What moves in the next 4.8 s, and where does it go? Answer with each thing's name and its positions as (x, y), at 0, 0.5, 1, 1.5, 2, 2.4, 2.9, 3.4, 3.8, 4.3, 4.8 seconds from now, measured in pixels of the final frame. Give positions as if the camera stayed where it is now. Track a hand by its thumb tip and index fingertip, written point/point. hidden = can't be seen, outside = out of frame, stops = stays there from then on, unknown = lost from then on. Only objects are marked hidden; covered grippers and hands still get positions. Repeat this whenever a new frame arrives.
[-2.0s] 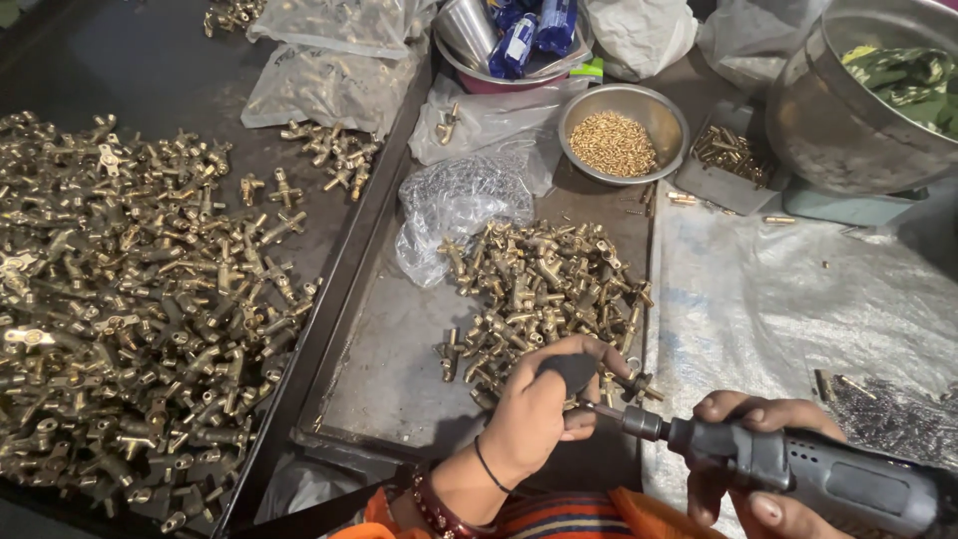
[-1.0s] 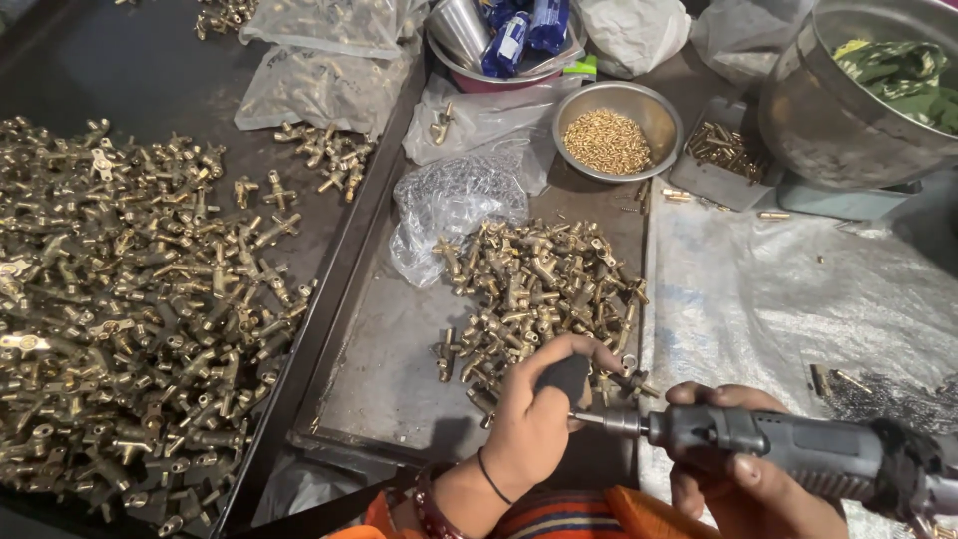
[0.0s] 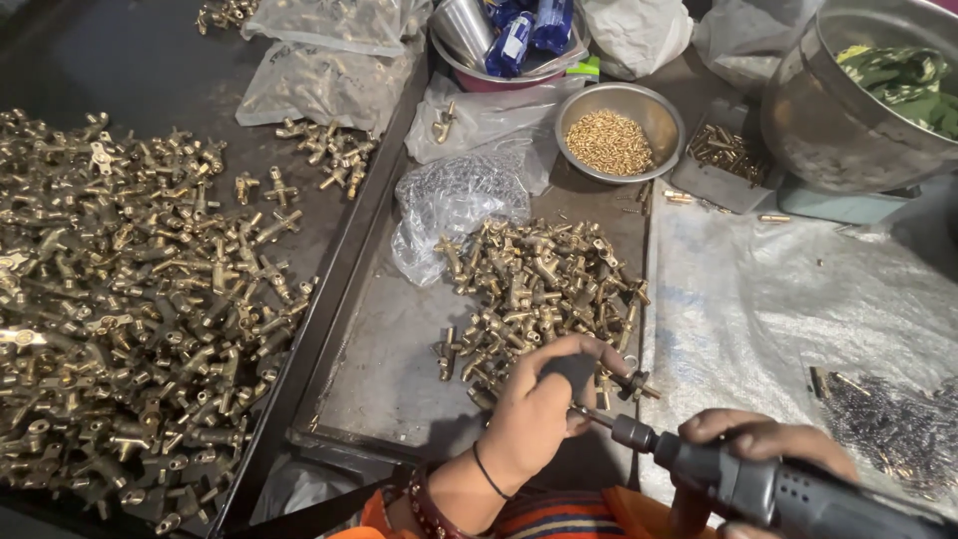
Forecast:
black and grey electric screwdriver: (778, 494) (730, 520) (758, 500) (716, 502) (754, 492) (750, 502) (693, 523) (684, 524) (689, 520) (695, 522) (741, 502)
brass valve fitting: (570, 407) (576, 414) (407, 270) hidden hidden hidden hidden hidden hidden hidden hidden
brass valve fitting: (446, 353) (446, 353) (446, 353) (441, 336) (574, 399) (568, 397) (568, 419) (565, 431) hidden hidden hidden
brass valve fitting: hidden hidden hidden hidden hidden hidden hidden hidden hidden (428, 343) (558, 405)
brass valve fitting: hidden hidden hidden hidden hidden hidden hidden hidden hidden (449, 322) (422, 314)
left hand: (574, 377)/(614, 371) (585, 381)/(621, 383) (352, 246)/(405, 235) (442, 355)/(438, 323) (581, 367)/(582, 388) (571, 358)/(594, 395) (584, 378)/(601, 403) (584, 391)/(605, 413) (449, 336)/(455, 289) (430, 368)/(429, 330) (559, 380)/(569, 392)
right hand: (725, 513)/(744, 438) (743, 520)/(727, 497) (692, 521)/(716, 456) (680, 517)/(678, 463) (680, 509)/(704, 440) (731, 501)/(716, 446) (701, 538)/(682, 509) (689, 535)/(678, 513) (702, 522)/(674, 497) (702, 525)/(672, 497) (685, 524)/(702, 453)

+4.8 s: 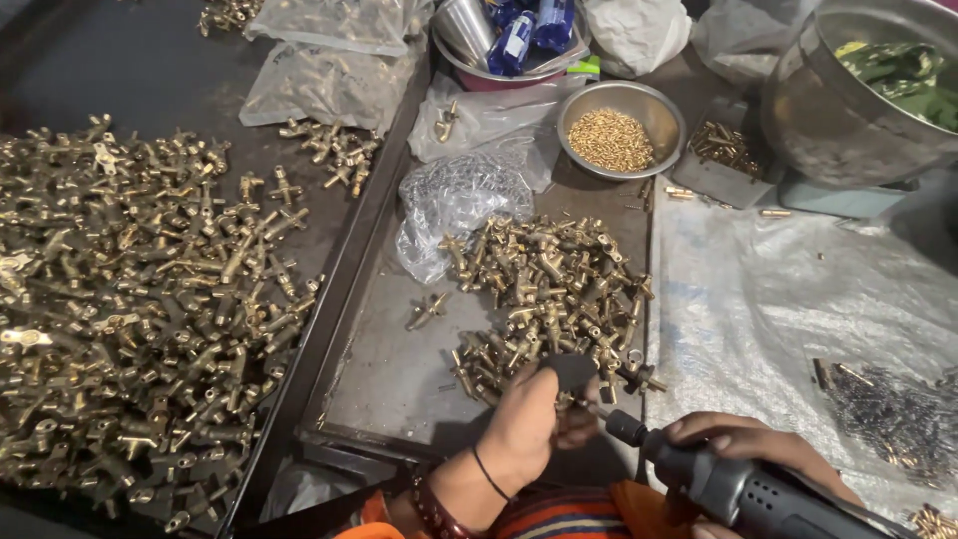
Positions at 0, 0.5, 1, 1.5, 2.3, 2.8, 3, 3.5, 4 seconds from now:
black and grey electric screwdriver: (753, 494) (771, 487) (681, 520) (681, 521) (779, 511) (801, 487) (808, 480) (808, 476) (782, 467)
brass valve fitting: (567, 400) (569, 400) (573, 422) (574, 431) (567, 413) (577, 422) (581, 424) (582, 427) (511, 341)
left hand: (568, 375)/(578, 387) (574, 361)/(600, 394) (602, 390)/(614, 423) (608, 400)/(622, 430) (590, 369)/(617, 397) (583, 384)/(620, 387) (572, 402)/(618, 385) (567, 408)/(612, 384) (486, 341)/(498, 297)
right hand: (696, 517)/(713, 446) (707, 513)/(725, 440) outside/(669, 525) outside/(672, 524) (782, 508)/(752, 479) (748, 522)/(755, 443) (753, 506)/(755, 428) (755, 504)/(748, 423) (707, 487)/(712, 419)

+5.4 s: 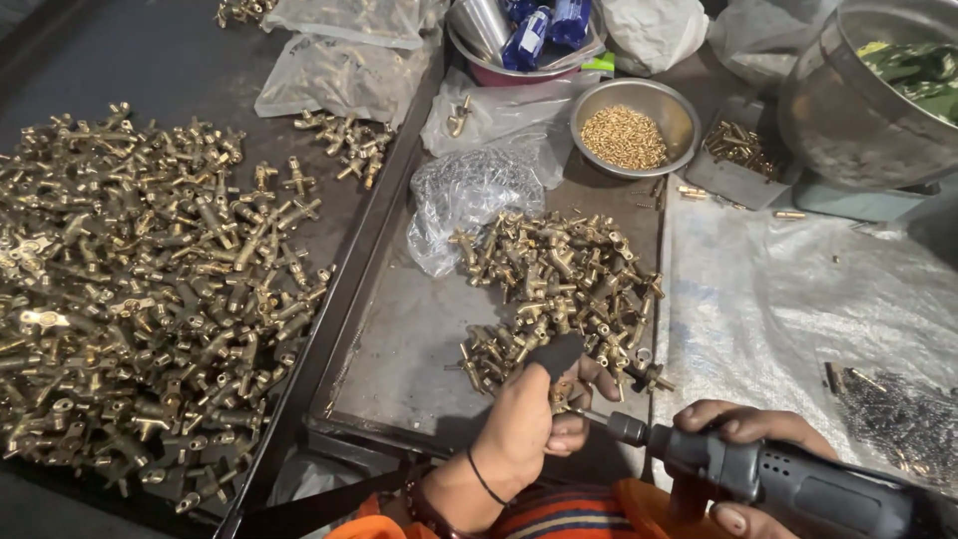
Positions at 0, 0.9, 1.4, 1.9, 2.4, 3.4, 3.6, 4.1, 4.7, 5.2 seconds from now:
black and grey electric screwdriver: (778, 476) (784, 473) (800, 473) (800, 478) (696, 518) (684, 521) (684, 521) (706, 523) (687, 523) (719, 508)
brass valve fitting: (564, 395) (583, 420) (565, 416) (565, 418) (567, 419) (576, 429) (576, 431) (377, 254) (253, 116) (253, 116)
brass valve fitting: hidden hidden hidden hidden hidden (481, 337) (481, 337) (481, 337) (471, 342) (540, 382)
left hand: (569, 346)/(601, 394) (586, 405)/(622, 397) (574, 378)/(610, 389) (573, 380)/(607, 394) (592, 384)/(627, 416) (611, 393)/(635, 423) (608, 394)/(634, 422) (344, 263)/(377, 236) (468, 372)/(460, 345) (546, 361)/(557, 358)
right hand: (714, 497)/(731, 428) (728, 503)/(727, 422) (753, 507)/(750, 424) (749, 505)/(749, 425) (732, 538)/(722, 530) outside/(696, 529) outside/(697, 530) (710, 534)/(692, 525) (694, 526)/(677, 514) (730, 505)/(695, 477)

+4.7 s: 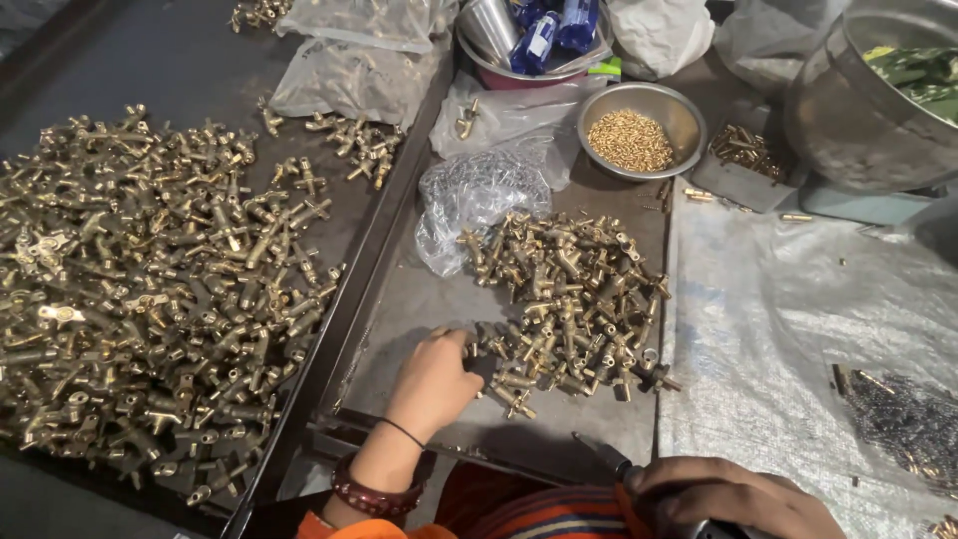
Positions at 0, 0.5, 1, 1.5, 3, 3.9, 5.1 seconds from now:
black and grey electric screwdriver: (692, 520) (724, 506) (754, 502) (752, 503) (737, 482) (758, 505) (704, 520)
brass valve fitting: (476, 341) (544, 380) (562, 410) (562, 413) (278, 188) stops
brass valve fitting: hidden hidden (492, 336) (492, 336) (479, 317) (568, 398) (567, 425)
left hand: (473, 371)/(465, 344) (551, 360)/(562, 357) (579, 382)/(595, 407) (574, 378)/(602, 393) (469, 321)/(485, 294) (571, 350)/(603, 394) (590, 375)/(600, 404)
right hand: (699, 523)/(682, 512) (735, 503)/(699, 476) (769, 510)/(727, 463) (801, 485)/(731, 468) (679, 501)/(699, 439) (798, 493)/(724, 464) (707, 527)/(689, 507)

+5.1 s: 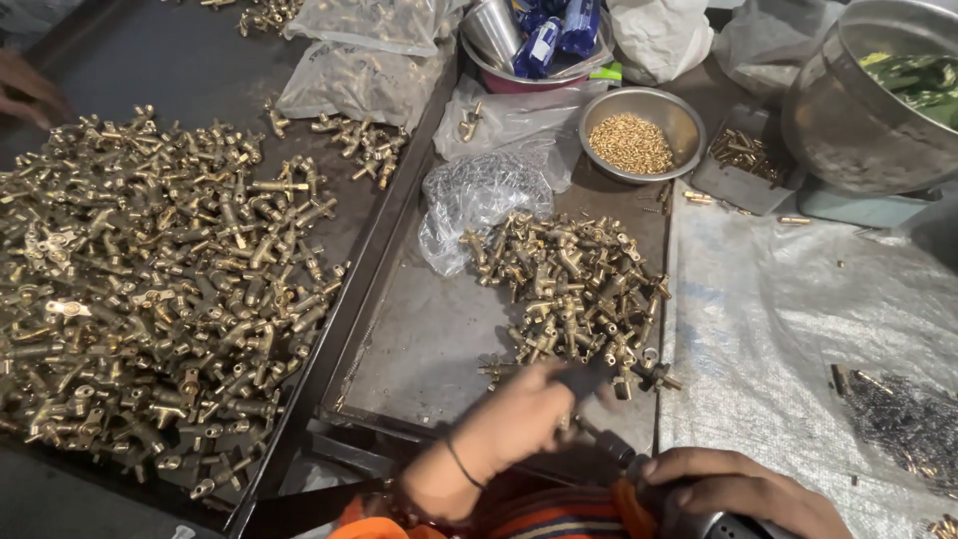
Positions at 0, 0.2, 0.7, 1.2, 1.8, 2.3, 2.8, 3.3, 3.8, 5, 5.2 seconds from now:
black and grey electric screwdriver: (704, 518) (734, 513) (698, 520) (702, 516) (743, 499) (754, 509) (767, 504) (795, 491) (756, 500) (731, 506) (731, 506)
brass valve fitting: (567, 424) (371, 241) hidden hidden hidden hidden hidden hidden hidden hidden hidden
brass valve fitting: (501, 370) (501, 370) (501, 370) (490, 359) (567, 402) (571, 403) (572, 421) (579, 418) (573, 343) (660, 359) (654, 365)
left hand: (590, 374)/(600, 404) (357, 280)/(397, 265) (469, 392)/(473, 359) (478, 373)/(485, 344) (566, 371)/(582, 388) (573, 356)/(601, 399) (570, 383)/(603, 390) (583, 381)/(607, 400) (565, 317)/(596, 331) (674, 328)/(705, 357) (664, 329)/(702, 351)
right hand: (706, 525)/(688, 505) (740, 515)/(713, 484) (728, 529)/(685, 502) (713, 516)/(677, 488) (678, 513)/(702, 448) (743, 511)/(721, 469) (709, 529)/(721, 459) (739, 516)/(753, 441) (688, 500)/(684, 436) (743, 438)/(743, 409) (752, 457)/(744, 417)

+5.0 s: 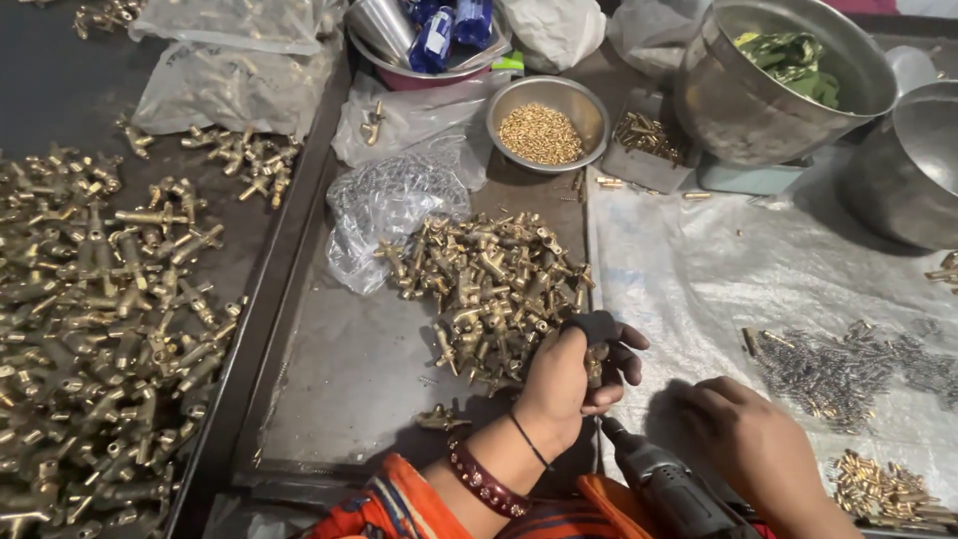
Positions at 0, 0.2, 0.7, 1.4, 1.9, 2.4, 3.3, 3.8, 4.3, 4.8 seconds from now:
black and grey electric screwdriver: (681, 497) (681, 497) (681, 497) (681, 497) (680, 498) (838, 439) (809, 482) (802, 473) (803, 471) (791, 473)
brass valve fitting: (594, 364) (589, 371) (577, 387) (585, 403) (577, 388) (553, 381) (575, 409) (568, 409) (576, 422) (583, 429)
left hand: (604, 323)/(635, 348) (594, 326)/(633, 343) (581, 336)/(608, 329) (588, 353)/(620, 343) (585, 358)/(605, 378) (558, 349)/(582, 363) (585, 370)/(616, 397) (570, 355)/(614, 390) (587, 372)/(621, 391) (592, 400)/(618, 399)
right hand: (677, 416)/(674, 387) (686, 431)/(675, 394) (674, 401)/(666, 383) (611, 416)/(608, 398) (661, 517)/(643, 430) (795, 451)/(836, 372) (761, 504)/(766, 409) (767, 502)/(758, 404) (770, 497)/(750, 403) (745, 498)/(729, 421)

